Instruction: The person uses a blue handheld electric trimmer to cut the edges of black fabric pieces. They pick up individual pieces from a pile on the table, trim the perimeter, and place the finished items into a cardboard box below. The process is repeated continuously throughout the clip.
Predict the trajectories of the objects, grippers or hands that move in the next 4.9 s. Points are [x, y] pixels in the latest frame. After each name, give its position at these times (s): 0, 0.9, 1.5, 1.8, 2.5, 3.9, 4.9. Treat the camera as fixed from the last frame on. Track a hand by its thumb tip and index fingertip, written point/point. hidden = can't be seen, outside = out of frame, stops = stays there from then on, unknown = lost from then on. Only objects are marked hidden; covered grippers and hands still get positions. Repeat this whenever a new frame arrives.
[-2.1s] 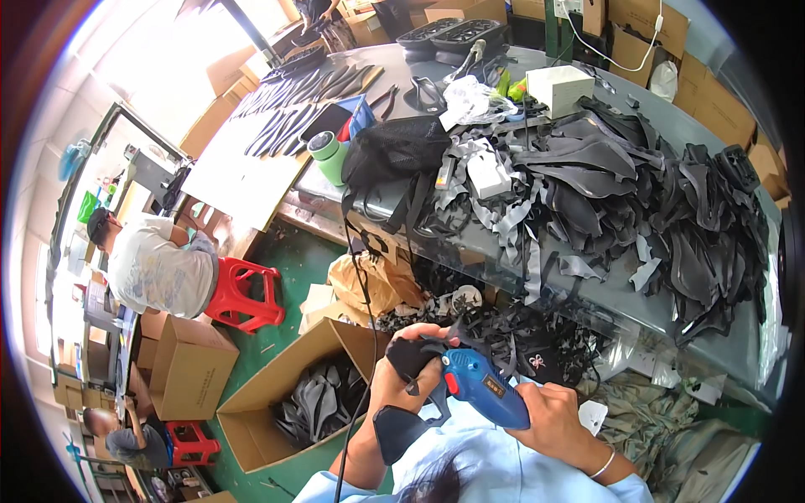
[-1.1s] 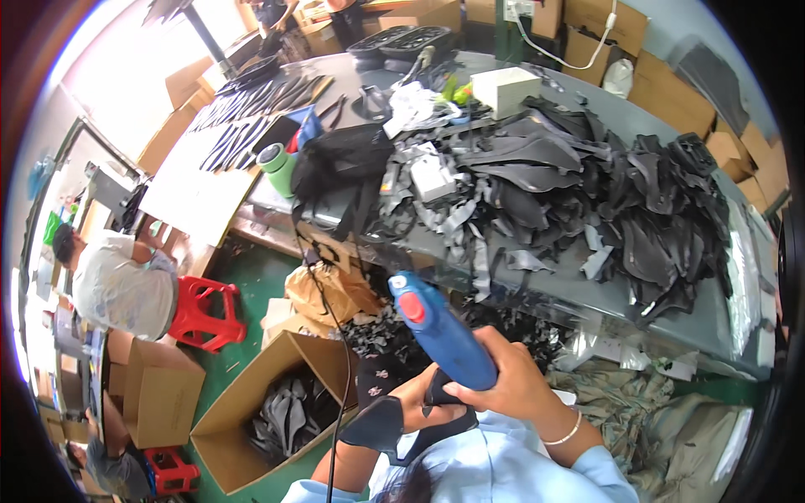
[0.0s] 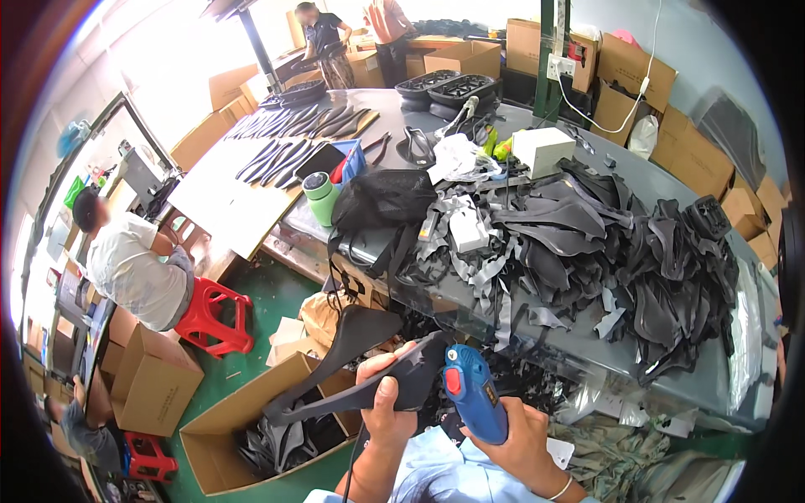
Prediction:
blue electric trimmer: [475, 394] [491, 391] [506, 362] [508, 366] [517, 375] [605, 297] [589, 330]
black saddle-shaped fabric piece: [365, 367] [384, 357] [362, 437] [274, 426] hidden hidden hidden
black saddle-shaped fabric piece: [556, 224] [556, 224] [556, 224] [556, 224] [556, 224] [542, 289] [533, 361]
left hand: [390, 385]/[391, 355] [431, 383]/[427, 369] [365, 435]/[368, 435] [280, 429]/[281, 432] [482, 322]/[478, 320] [459, 279]/[496, 287] [515, 327]/[524, 318]
right hand: [466, 434]/[496, 406] [481, 423]/[511, 395] [490, 404]/[520, 380] [493, 406]/[520, 383] [503, 410]/[531, 392] [581, 318]/[592, 309] [576, 377]/[586, 348]

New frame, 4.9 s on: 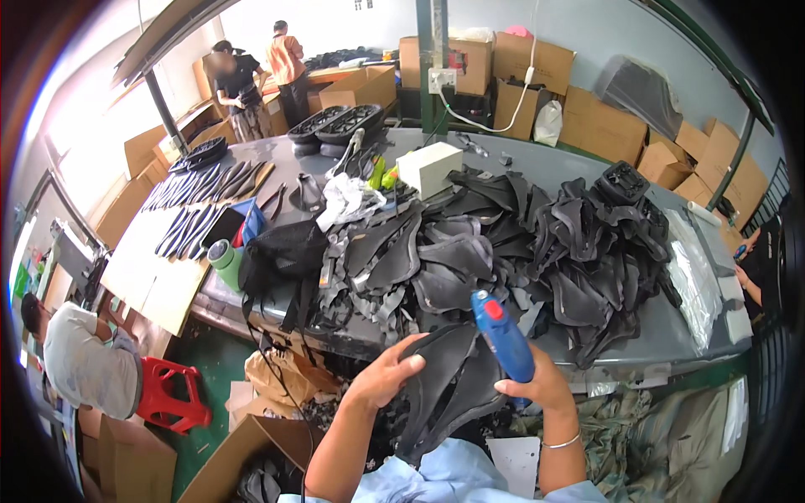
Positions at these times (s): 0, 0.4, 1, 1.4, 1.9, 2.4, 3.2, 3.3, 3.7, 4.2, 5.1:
blue electric trimmer: [503, 337] [465, 340] [384, 436] [380, 437] [401, 368] [427, 351] [390, 435] [392, 434] [404, 431] [399, 435] [392, 439]
black saddle-shaped fabric piece: [450, 381] [394, 406] [310, 387] [316, 390] [378, 449] [352, 439] [278, 454] [274, 450] [258, 433] [259, 442] [252, 447]
left hand: [422, 354]/[436, 340] [351, 387]/[353, 374] [300, 441]/[309, 392] [309, 455]/[315, 399] [358, 427]/[361, 420] [368, 428]/[392, 408] [280, 446]/[297, 399] [281, 438]/[298, 399] [269, 413]/[297, 390] [303, 416]/[303, 394] [315, 423]/[310, 398]
right hand: [501, 385]/[506, 354] [454, 390]/[462, 354] [390, 473]/[408, 444] [387, 477]/[406, 448] [395, 426]/[419, 385] [407, 411]/[430, 377] [403, 474]/[413, 441] [407, 473]/[415, 440] [427, 463]/[429, 433] [424, 465]/[425, 434] [411, 472]/[416, 442]

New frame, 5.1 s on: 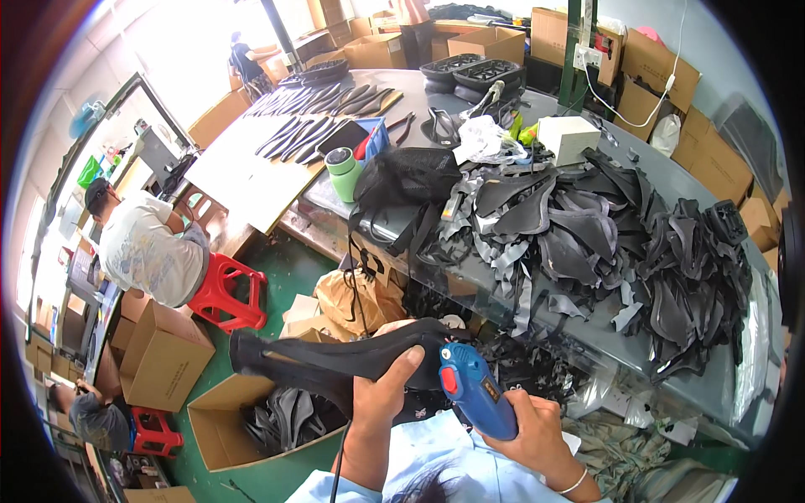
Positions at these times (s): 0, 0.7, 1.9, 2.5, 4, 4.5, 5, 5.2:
blue electric trimmer: [478, 391] [466, 405] [494, 381] [497, 385] [480, 390] stops
black saddle-shaped fabric piece: [340, 365] [375, 350] [381, 378] [367, 377] [382, 352] [401, 364] [400, 371] [395, 368]
left hand: [419, 353]/[420, 326] [452, 374]/[460, 347] [414, 329]/[407, 302] [444, 351]/[451, 331] [385, 331]/[373, 295] [403, 350]/[390, 321] [411, 354]/[396, 327] [417, 351]/[406, 327]
right hand: [482, 431]/[502, 401] [475, 444]/[488, 412] [486, 428]/[515, 392] [494, 428]/[520, 396] [491, 424]/[507, 403] [483, 428]/[501, 402] [476, 432]/[497, 405] [484, 426]/[502, 399]

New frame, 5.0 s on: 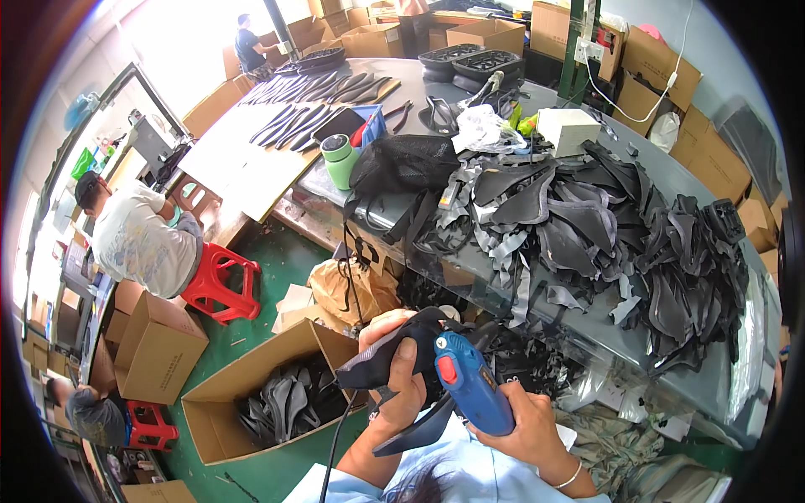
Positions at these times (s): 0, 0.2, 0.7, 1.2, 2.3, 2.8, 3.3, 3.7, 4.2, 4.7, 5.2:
blue electric trimmer: [474, 384] [475, 379] [473, 386] [495, 336] [502, 359] [495, 370] [503, 371] [489, 381] [528, 357] [521, 353] [521, 358]
black saddle-shaped fabric piece: [396, 362] [392, 359] [403, 364] [447, 394] [392, 313] [384, 318] [373, 316] [370, 313] [422, 397] [275, 404] hidden
left hand: [408, 345]/[393, 316] [414, 342]/[402, 316] [430, 356]/[441, 326] [487, 411]/[487, 369] [391, 336]/[399, 308] [389, 350]/[396, 320] [394, 340]/[398, 315] [424, 346]/[419, 323] [412, 401]/[420, 403] [321, 412]/[325, 413] [506, 259]/[500, 261]
right hand: [474, 425]/[495, 397] [482, 419]/[500, 391] [486, 420]/[502, 396] [487, 393]/[511, 356] [483, 402]/[515, 378] [475, 416]/[511, 387] [499, 408]/[524, 384] [500, 412]/[519, 389] [514, 398]/[537, 374] [512, 395]/[530, 371] [505, 394]/[533, 374]

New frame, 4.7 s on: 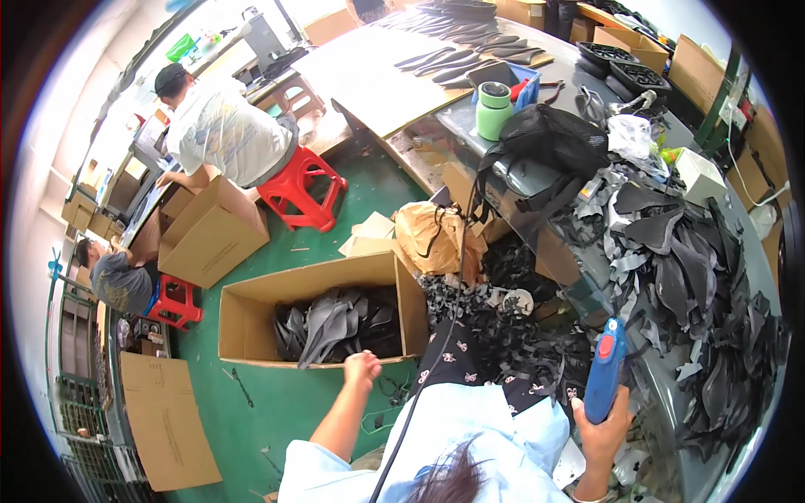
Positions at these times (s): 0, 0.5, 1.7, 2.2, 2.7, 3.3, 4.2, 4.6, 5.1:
blue electric trimmer: [605, 370] [604, 375] [565, 366] [563, 369] [645, 327] [632, 351] [582, 378] [573, 380] [572, 382]
black saddle-shaped fabric piece: [646, 218] [646, 218] [570, 286] [575, 292] [573, 387] [540, 331] [489, 303] [475, 303] [477, 318]
left hand: [371, 349]/[374, 351] [625, 275]/[616, 274] [544, 312]/[537, 278] [543, 340]/[539, 300] [553, 357]/[559, 338] [558, 322]/[591, 301] [514, 290]/[551, 275] [549, 308]/[560, 283] [545, 314]/[550, 287]
right hand: [579, 406]/[605, 391] [577, 403]/[606, 395] [544, 404]/[575, 390] [539, 407]/[575, 395] [610, 372]/[637, 354] [581, 399]/[620, 378] [555, 419]/[596, 399] stops

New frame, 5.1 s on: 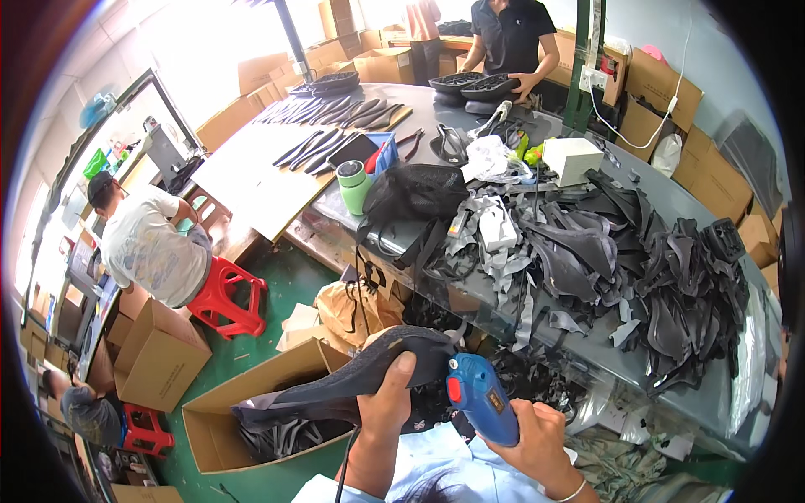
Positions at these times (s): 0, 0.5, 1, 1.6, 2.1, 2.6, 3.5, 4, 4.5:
blue electric trimmer: [483, 399] [476, 401] [475, 405] [466, 417] [468, 390] [474, 401] [472, 401] [496, 393] [516, 393]
black saddle-shaped fabric piece: [350, 377] [341, 379] [355, 334] [388, 375] [379, 345] [407, 341] [391, 375] [388, 390] [382, 357]
left hand: [403, 357]/[406, 333] [422, 362]/[415, 336] [434, 374]/[444, 351] [470, 377]/[471, 360] [455, 380]/[465, 355] [412, 321]/[425, 280] [434, 313]/[429, 297] [443, 344]/[440, 318] [453, 346]/[459, 329]
right hand: [486, 437]/[506, 409] [478, 438]/[501, 412] [484, 439]/[505, 414] [460, 467]/[487, 424] [471, 437]/[492, 398] [473, 444]/[492, 407] [468, 445]/[499, 409] [485, 440]/[517, 405] [511, 429]/[538, 404]

